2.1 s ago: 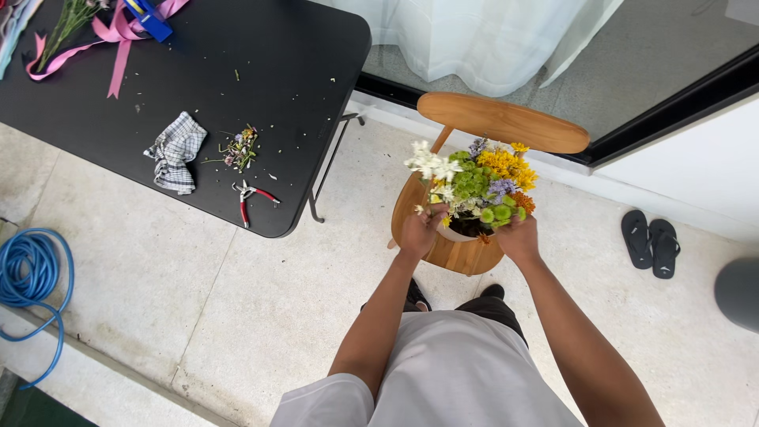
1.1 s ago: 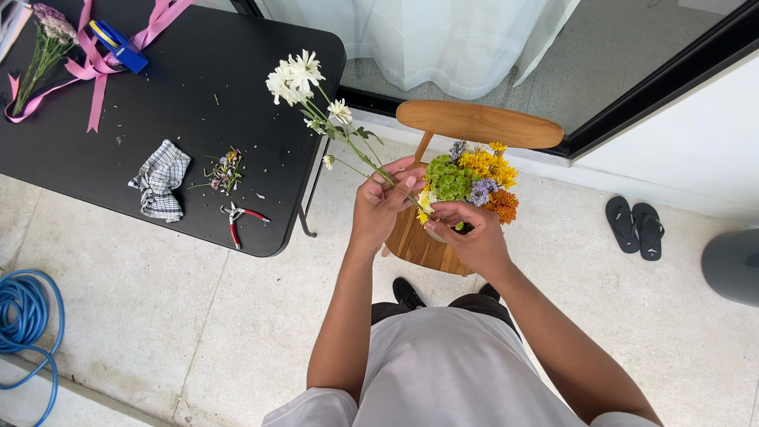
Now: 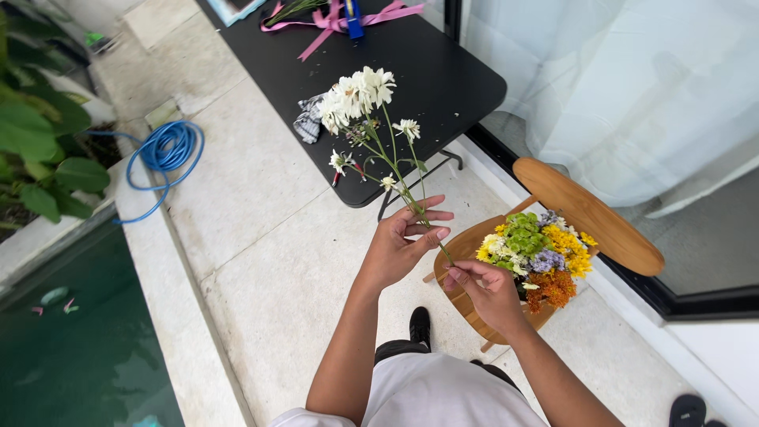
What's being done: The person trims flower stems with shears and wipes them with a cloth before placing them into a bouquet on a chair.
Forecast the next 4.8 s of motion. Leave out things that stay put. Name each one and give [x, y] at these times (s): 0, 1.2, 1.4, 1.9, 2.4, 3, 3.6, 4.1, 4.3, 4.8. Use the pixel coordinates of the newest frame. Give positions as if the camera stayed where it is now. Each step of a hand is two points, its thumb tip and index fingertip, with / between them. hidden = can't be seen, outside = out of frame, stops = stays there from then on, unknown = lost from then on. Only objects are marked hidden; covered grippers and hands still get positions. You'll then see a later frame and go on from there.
white chrysanthemum stem: [389, 164] [165, 241] [158, 242] [149, 245] [139, 244] [145, 248] [167, 230] [169, 235] [155, 240] [105, 224]
left hand: [447, 233]/[442, 198] [238, 260]/[216, 229] [228, 262]/[205, 231] [224, 270]/[205, 237] [224, 276]/[206, 244] [228, 282]/[213, 248] [237, 276]/[220, 246] [196, 278]/[181, 255] [184, 283]/[182, 266] [152, 253]/[144, 239]
right hand: [451, 271]/[443, 273] [339, 305]/[327, 235] [324, 318]/[298, 255] [312, 313]/[284, 275] [311, 334]/[292, 257] [310, 309]/[309, 250] [281, 314]/[269, 295] [235, 305]/[231, 302] [219, 306]/[213, 303] [186, 274]/[167, 252]

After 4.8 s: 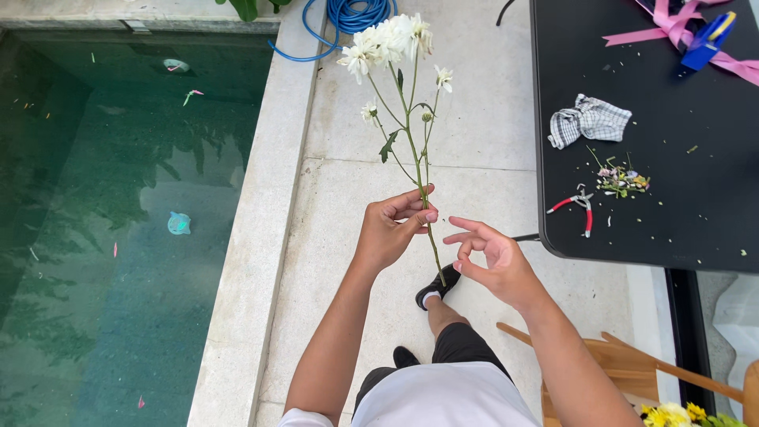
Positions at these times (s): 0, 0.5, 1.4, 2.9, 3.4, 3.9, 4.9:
white chrysanthemum stem: [412, 142] [424, 30] outside outside outside outside outside
checkered cloth: [588, 121] [588, 121] [588, 121] outside outside outside outside
left hand: [435, 214]/[431, 186] [459, 95]/[455, 75] outside outside outside outside outside
right hand: [454, 266]/[447, 223] [468, 156]/[468, 112] [493, 21]/[498, 14] outside outside outside outside

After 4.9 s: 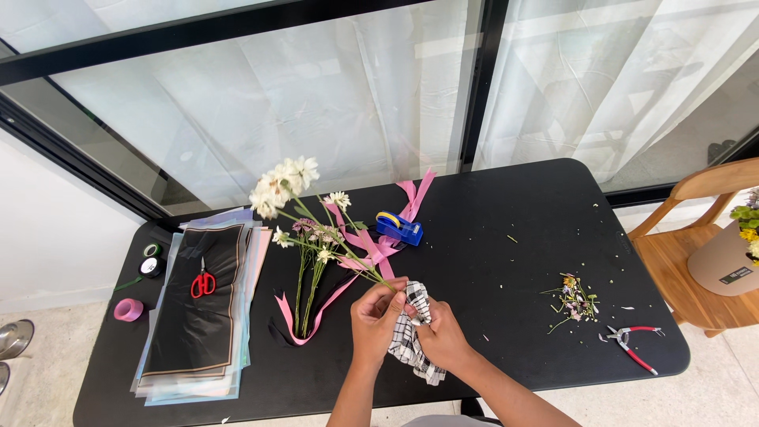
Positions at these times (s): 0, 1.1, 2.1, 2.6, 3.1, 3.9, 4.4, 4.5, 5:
white chrysanthemum stem: [330, 235] [336, 206] [313, 211] [359, 202] [342, 213] [345, 231] [315, 285] [293, 292] [279, 309]
checkered cloth: [412, 334] [407, 338] [414, 326] [412, 338] [416, 330] [418, 351] [411, 359] [410, 357] [466, 324]
left hand: [404, 295]/[406, 293] [381, 272]/[395, 275] [369, 279]/[385, 271] [388, 283]/[407, 285] [392, 288]/[410, 276] [402, 295]/[410, 293] [383, 321]/[394, 318] [363, 319]/[373, 313] [348, 328]/[357, 322]
right hand: [422, 318]/[419, 321] [403, 301]/[393, 297] [427, 305]/[434, 331] [408, 306]/[401, 316] [415, 309]/[418, 325] [411, 312]/[404, 323] [405, 340]/[402, 352] [401, 344]/[406, 342] [462, 318]/[461, 316]

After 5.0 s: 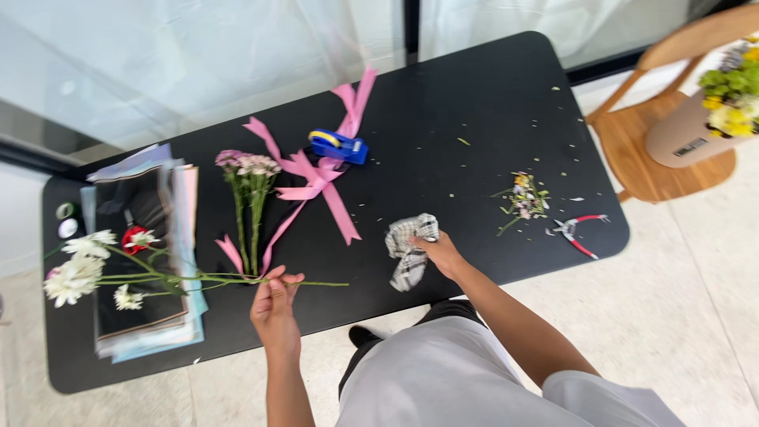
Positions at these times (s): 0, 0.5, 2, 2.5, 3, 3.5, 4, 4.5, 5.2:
white chrysanthemum stem: [184, 279] [234, 257] [363, 206] [397, 193] [404, 195] [412, 196] [412, 197] [401, 180] [437, 170]
checkered cloth: [410, 247] [454, 242] [471, 239] stops
red-handled shears: [573, 230] [573, 230] [538, 241] [538, 240] [544, 237] [543, 228] [541, 229] [532, 232] [528, 232]
left hand: [274, 281]/[285, 270] [314, 261]/[323, 250] [416, 211]/[426, 215] [443, 201]/[451, 205] [453, 202]/[462, 206] [464, 200]/[473, 205] [466, 200]/[475, 204] [463, 212]/[470, 221] [470, 226]/[480, 241]
right hand: [409, 238]/[409, 235] [465, 236]/[484, 223] [525, 259]/[523, 244] [525, 255]/[524, 236] [524, 254]/[523, 236] [521, 246]/[523, 243] [520, 244]/[520, 246] [513, 243]/[540, 225] [515, 241]/[532, 222]

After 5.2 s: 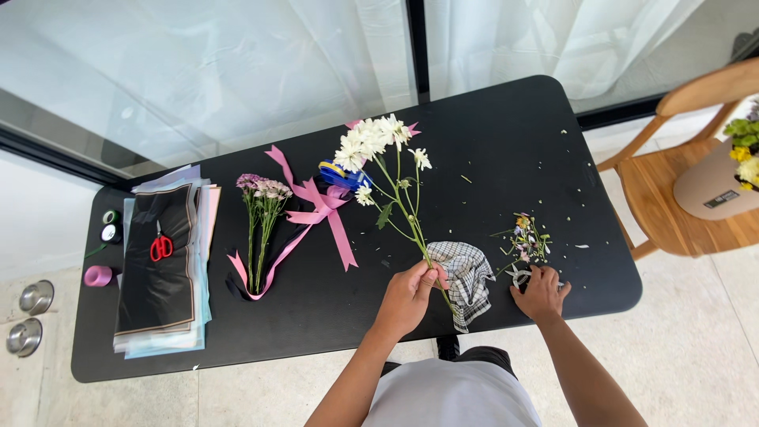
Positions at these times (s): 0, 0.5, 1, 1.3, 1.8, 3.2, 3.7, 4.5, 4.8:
white chrysanthemum stem: [406, 211] [440, 204] [472, 174] [477, 132] [452, 133] [460, 172] [456, 172] [480, 160] [482, 160]
left hand: [433, 268]/[443, 284] [434, 270]/[447, 282] [444, 269]/[460, 265] [444, 244]/[461, 240] [444, 253]/[463, 247] [430, 270]/[443, 261] [430, 272]/[440, 259] [449, 284]/[450, 263] [448, 285]/[453, 266]
right hand: [513, 286]/[532, 267] [453, 252]/[446, 233] [453, 222]/[452, 209] [453, 196]/[454, 180] [435, 201]/[434, 186] [485, 110]/[482, 114] [498, 103]/[481, 119] [471, 192]/[468, 190] [470, 195]/[472, 197]

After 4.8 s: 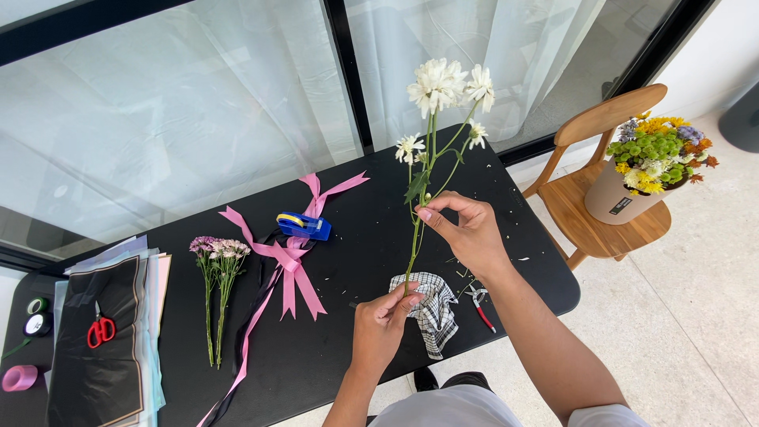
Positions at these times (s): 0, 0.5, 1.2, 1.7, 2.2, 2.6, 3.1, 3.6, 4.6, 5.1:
white chrysanthemum stem: [425, 190] [406, 217] [286, 296] [283, 321] [307, 309] [303, 310] [301, 316] [301, 316] hidden hidden
left hand: [414, 299]/[416, 282] [383, 319]/[391, 307] [300, 392]/[291, 385] [283, 397]/[281, 393] [283, 379]/[283, 375] [278, 376]/[274, 371] outside [384, 418]/[380, 417] [620, 357]/[618, 359] [649, 307]/[645, 311]
right hand: [419, 213]/[421, 215] [386, 246]/[393, 244] [270, 327]/[267, 322] [397, 366]/[399, 355] outside outside outside outside unknown

